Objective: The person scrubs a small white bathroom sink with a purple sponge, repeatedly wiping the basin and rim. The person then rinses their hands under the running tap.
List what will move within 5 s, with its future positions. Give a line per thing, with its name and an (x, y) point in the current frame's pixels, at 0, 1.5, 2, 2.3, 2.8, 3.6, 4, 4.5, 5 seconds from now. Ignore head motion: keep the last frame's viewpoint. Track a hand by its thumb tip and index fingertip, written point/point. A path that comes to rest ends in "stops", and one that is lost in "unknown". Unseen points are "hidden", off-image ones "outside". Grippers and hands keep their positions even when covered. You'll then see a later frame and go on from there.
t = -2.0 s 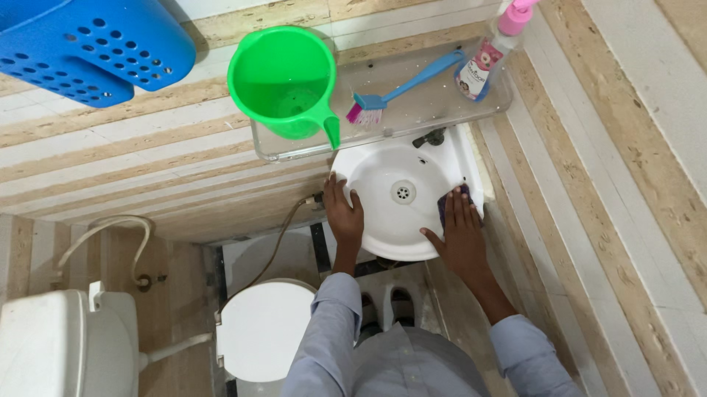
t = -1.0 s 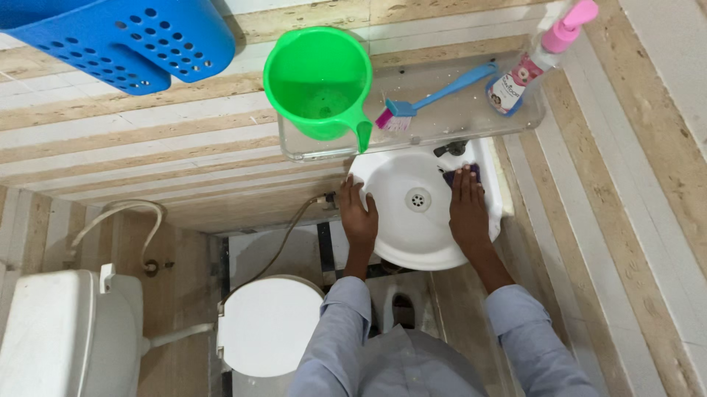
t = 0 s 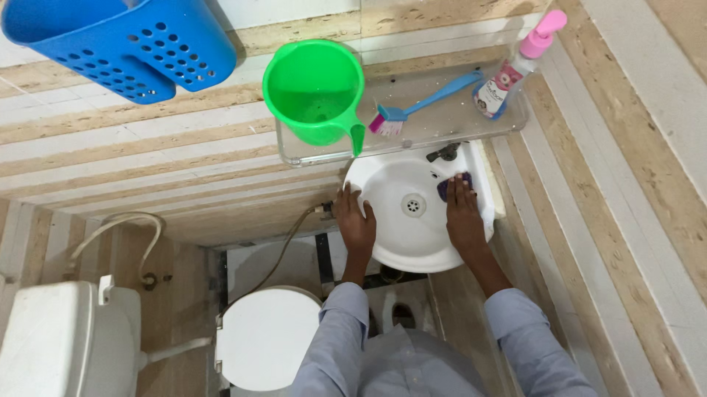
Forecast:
purple sponge: (454, 187) (431, 236) (440, 207) (443, 178) (449, 146) (449, 131) (452, 132) (443, 128) (443, 128)
left hand: (366, 201)/(359, 192) (395, 226)/(383, 212) (413, 202)/(412, 188) (412, 187)/(411, 169) (416, 165)/(411, 142) (415, 166)/(409, 145) (409, 171)/(403, 154) (413, 187)/(410, 172) (403, 188)/(404, 179)
right hand: (457, 209)/(454, 181) (437, 235)/(436, 220) (457, 198)/(448, 185) (461, 174)/(453, 158) (461, 148)/(459, 126) (469, 127)/(474, 98) (481, 146)/(484, 125) (471, 173)/(464, 165) (441, 183)/(436, 174)

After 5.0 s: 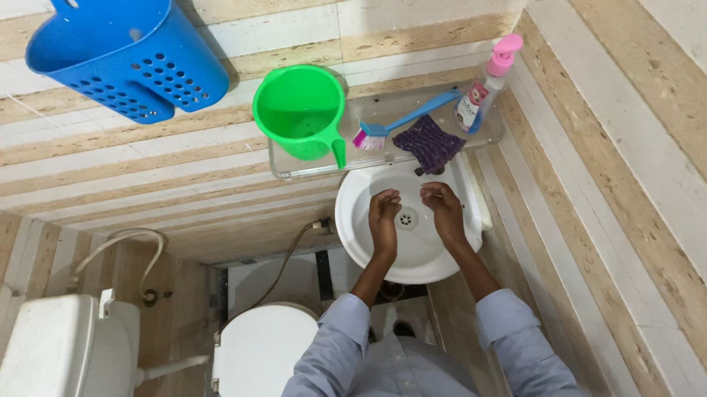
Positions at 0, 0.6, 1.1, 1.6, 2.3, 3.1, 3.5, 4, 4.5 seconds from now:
left hand: (392, 201)/(393, 192) (398, 191)/(399, 183) (401, 186)/(403, 179) (406, 185)/(410, 181) (404, 187)/(412, 184) (409, 190)/(418, 189) (389, 190)/(396, 187) (389, 200)/(397, 196) (386, 192)/(393, 189)
right hand: (429, 196)/(424, 188) (437, 163)/(442, 148) (429, 160)/(430, 145) (435, 159)/(435, 144) (444, 157)/(444, 143) (437, 192)/(430, 192) (428, 188)/(416, 186) (422, 187)/(416, 183) (397, 170)/(394, 168)

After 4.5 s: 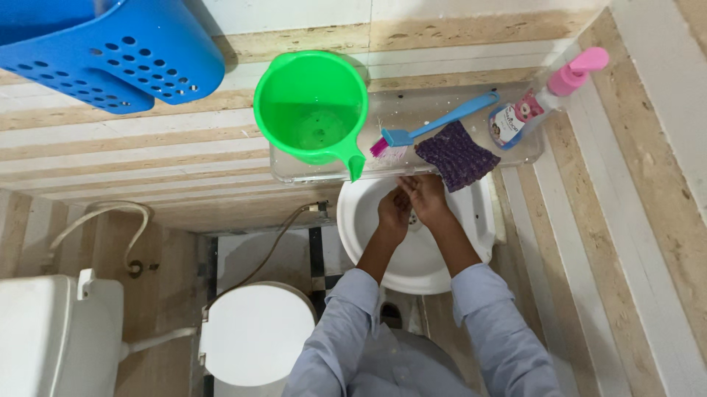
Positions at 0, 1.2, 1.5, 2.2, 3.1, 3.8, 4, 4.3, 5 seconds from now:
left hand: (397, 189)/(405, 186) (375, 197)/(385, 193) (368, 199)/(377, 195) (376, 209)/(387, 205) (339, 209)/(351, 199) (368, 215)/(379, 208) (371, 212)/(383, 205) (376, 209)/(388, 203) (418, 227)/(429, 231)
right hand: (413, 169)/(409, 165) (409, 171)/(405, 174) (366, 177)/(358, 180) (442, 181)/(433, 176) (372, 229)/(365, 239) (449, 184)/(438, 177) (447, 180)/(434, 173) (438, 180)/(428, 175) (424, 243)/(419, 253)

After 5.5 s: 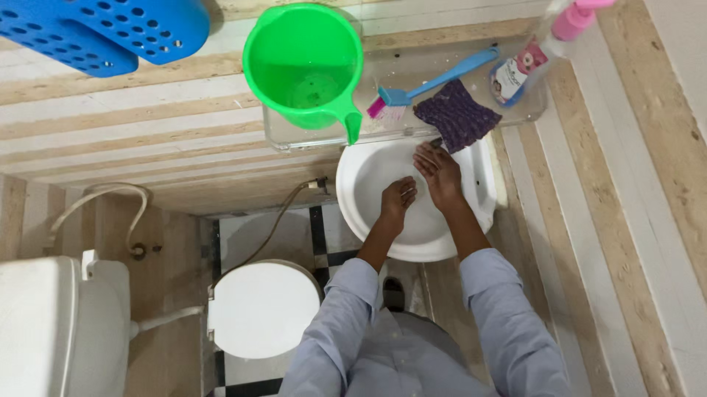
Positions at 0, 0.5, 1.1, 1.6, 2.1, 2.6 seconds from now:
right hand: (438, 150)/(426, 145) (436, 153)/(423, 147) (402, 177)/(411, 183) (428, 155)/(417, 152) (411, 169)/(405, 169) (448, 150)/(449, 148)

